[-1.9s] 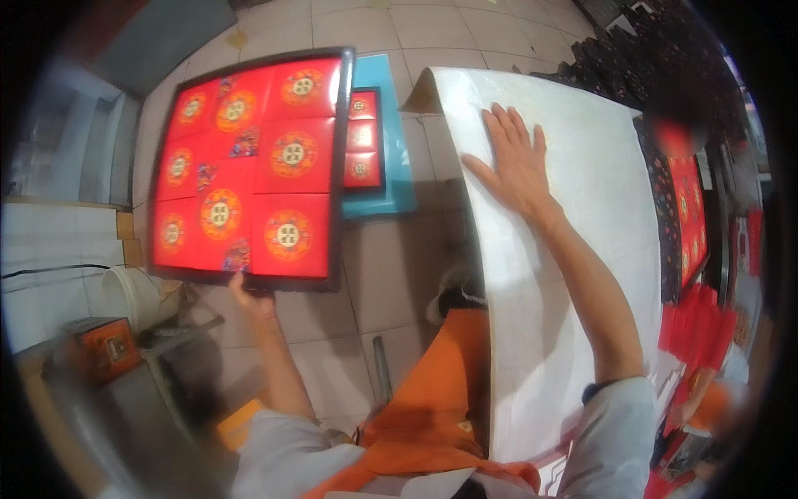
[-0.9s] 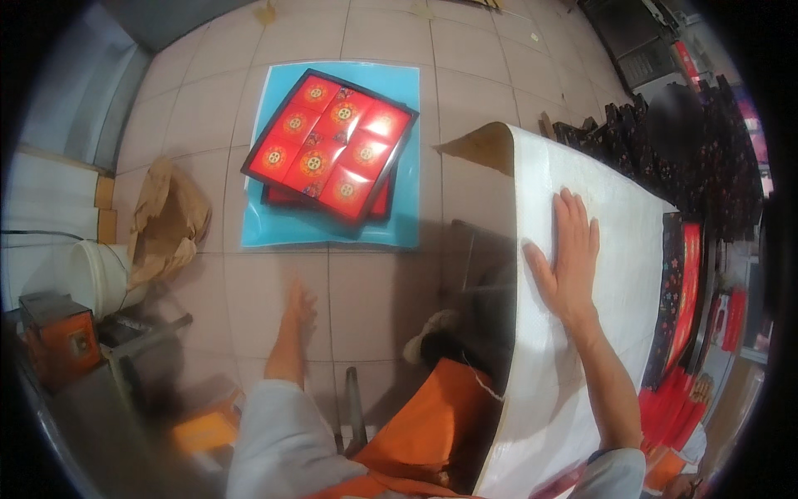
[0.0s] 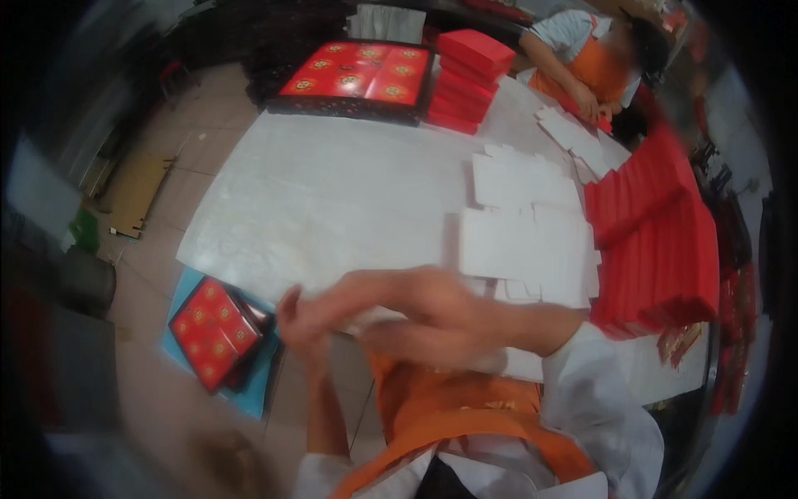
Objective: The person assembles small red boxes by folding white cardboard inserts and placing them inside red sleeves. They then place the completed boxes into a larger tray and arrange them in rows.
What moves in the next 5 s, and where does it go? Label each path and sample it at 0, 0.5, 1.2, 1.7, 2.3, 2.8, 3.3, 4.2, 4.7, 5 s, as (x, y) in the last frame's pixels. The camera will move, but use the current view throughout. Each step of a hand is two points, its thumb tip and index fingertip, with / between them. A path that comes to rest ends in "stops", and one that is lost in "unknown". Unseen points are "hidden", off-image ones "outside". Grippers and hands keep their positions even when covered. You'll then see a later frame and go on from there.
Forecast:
black tray filled with red patterned boxes: (358, 75) (358, 75) (348, 95) (319, 181) (316, 188) (315, 201) (233, 327) (220, 338) (214, 329) (202, 307)
left hand: (295, 306)/(291, 295) (368, 218)/(366, 205) (337, 147)/(332, 131) (254, 229)/(240, 228) (234, 274)/(247, 260) (289, 266)/(287, 260) (267, 400)/(264, 384) (237, 396)/(235, 387) (232, 376)/(228, 367) (277, 335)/(289, 342)
right hand: (346, 350)/(300, 340) (650, 350)/(660, 342) (480, 208)/(469, 207) (400, 193)/(406, 185) (407, 205)/(410, 207) (379, 213)/(377, 216) (298, 307)/(297, 284) (240, 234)/(224, 201) (252, 232)/(231, 193) (282, 227)/(256, 186)

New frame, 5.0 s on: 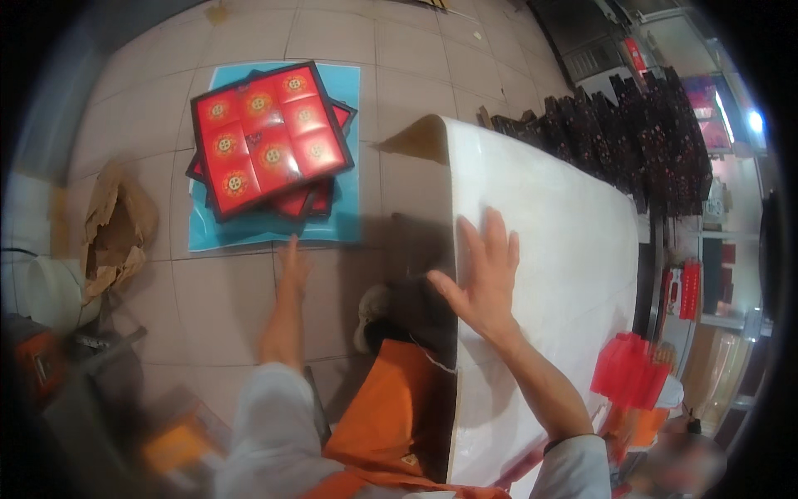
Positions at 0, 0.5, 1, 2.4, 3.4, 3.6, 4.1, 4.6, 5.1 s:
left hand: (291, 242)/(287, 248) (296, 335)/(300, 336) (263, 221)/(256, 206) (317, 260)/(323, 239) (493, 165)/(504, 150) (500, 170)/(509, 156) (496, 173)/(503, 159) stops
right hand: (435, 278)/(468, 226) (414, 235)/(440, 194) (412, 249)/(432, 205) (421, 258)/(440, 233) (463, 290)/(479, 274) (524, 258)/(531, 255) (640, 122)/(627, 138) (643, 122)/(631, 128) (672, 131)/(666, 133)

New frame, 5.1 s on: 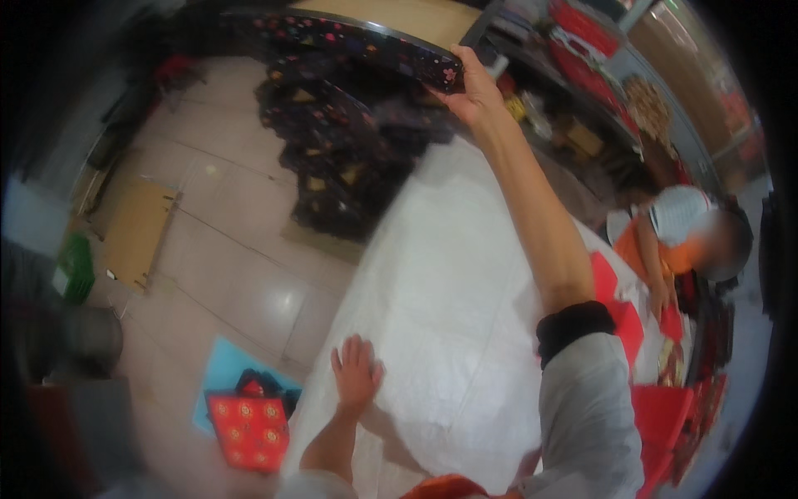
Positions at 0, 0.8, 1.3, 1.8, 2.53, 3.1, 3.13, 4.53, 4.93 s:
empty black floral tray with tan base: (368, 25) (448, 274) (457, 272) stops
empty black floral tray with tan base: hidden (367, 45) (367, 45) (341, 44) (392, 414) (400, 433) (399, 432) (413, 443) (413, 443)
left hand: (378, 362)/(365, 342) (367, 361)/(358, 342) (376, 362)/(363, 341) (377, 364)/(364, 343) (302, 483)/(307, 464) outside/(354, 497) outside/(353, 496) outside (509, 467)/(501, 453)
right hand: (455, 48)/(447, 53) (515, 379)/(512, 368) (445, 165)/(453, 126) (387, 69)/(389, 45) (465, 490)/(459, 487) (478, 466)/(468, 464) (478, 465)/(468, 464) outside (554, 468)/(567, 457)

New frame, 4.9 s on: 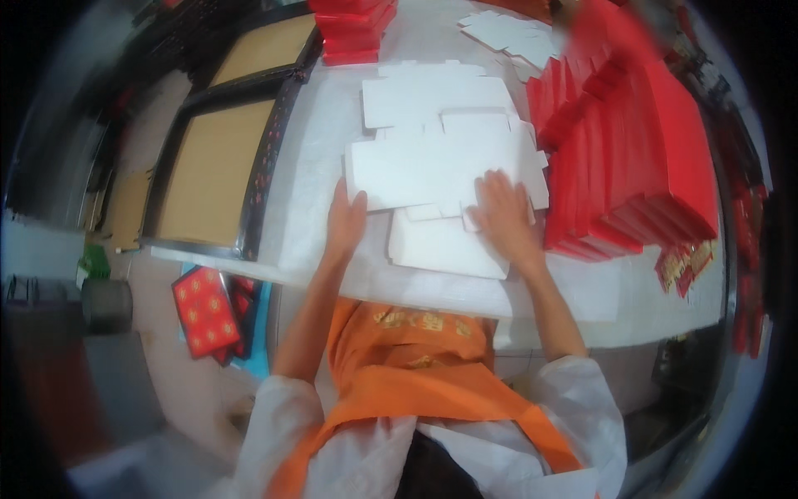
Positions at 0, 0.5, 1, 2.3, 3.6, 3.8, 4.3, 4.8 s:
stack of flat white cardboard blanks: (443, 168) (444, 167) (452, 153) (440, 167) stops
small red folding box with white inside: (446, 246) (446, 246) (446, 246) (434, 257) (424, 274) (418, 278) (416, 277) (414, 267)
left hand: (359, 197)/(344, 182) (356, 196)/(349, 177) (351, 137)/(350, 127) (405, 249)/(392, 232) (418, 262)/(417, 254) (423, 266)/(424, 262) (419, 262)/(421, 259) (416, 247)/(415, 244)
right hand: (476, 210)/(485, 180) (461, 225)/(471, 191) (479, 210)/(487, 182) (487, 234)/(473, 229) (457, 258)/(441, 237) (452, 264)/(433, 241) stops

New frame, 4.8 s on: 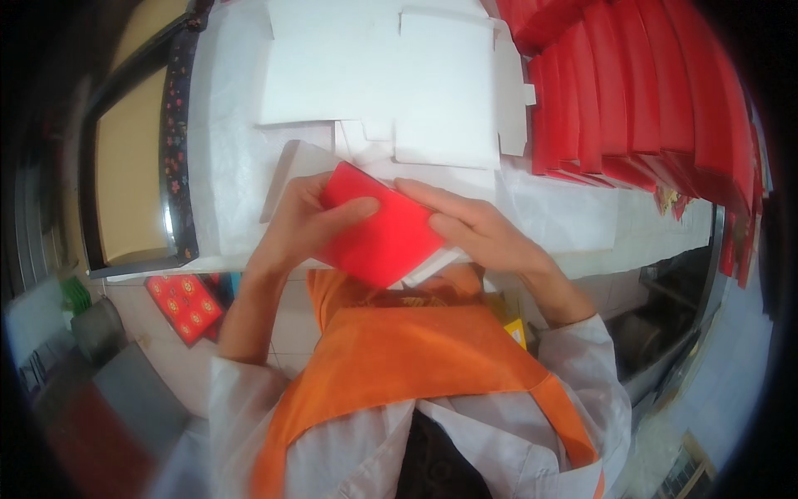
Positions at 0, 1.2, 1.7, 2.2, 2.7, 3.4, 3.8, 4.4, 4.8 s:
small red folding box with white inside: (379, 230) (407, 262) (408, 267) (408, 269) (411, 271) (412, 273) (405, 274) stops
left hand: (377, 206)/(374, 197) (363, 235)/(358, 213) (375, 245)/(357, 226) (361, 235)/(367, 238) (385, 256)/(376, 236) (389, 260)/(377, 238) (390, 262)/(366, 223) (385, 263)/(371, 242) (384, 268)/(370, 248)
right hand: (434, 223)/(405, 191) (446, 224)/(432, 209) (450, 227)/(459, 211) (441, 223)/(436, 223) (451, 219)/(427, 227) (445, 236)/(421, 235) (442, 243)/(417, 237) (452, 233)/(422, 242) (445, 241)/(417, 241)

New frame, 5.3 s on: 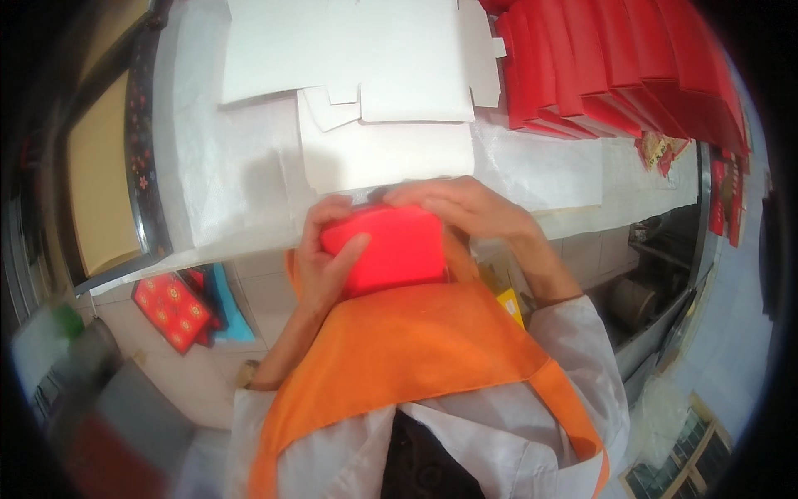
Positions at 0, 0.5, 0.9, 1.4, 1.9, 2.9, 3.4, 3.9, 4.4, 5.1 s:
small red folding box with white inside: (389, 249) (387, 247) (346, 189) (309, 134) (319, 151) (340, 177) (387, 240) (371, 265) (370, 254) (372, 258)
shiny red packet: hidden hidden hidden hidden (558, 193) (353, 102) hidden hidden hidden hidden
left hand: (362, 238)/(347, 219) (342, 238)/(334, 234) (288, 184)/(265, 137) (265, 150)/(252, 138) (284, 166)/(237, 144) (308, 211)/(274, 198) (352, 268)/(339, 230) (326, 242)/(322, 235) (333, 234)/(315, 221) (330, 239)/(329, 244)
right hand: (424, 204)/(398, 203) (416, 231)/(394, 214) (547, 189)/(529, 184) (626, 128)/(640, 126) (594, 219)/(551, 152) (425, 149)/(414, 127) (438, 184)/(420, 180) (417, 214)/(414, 224) (406, 212)/(412, 195) (411, 214)/(410, 221)

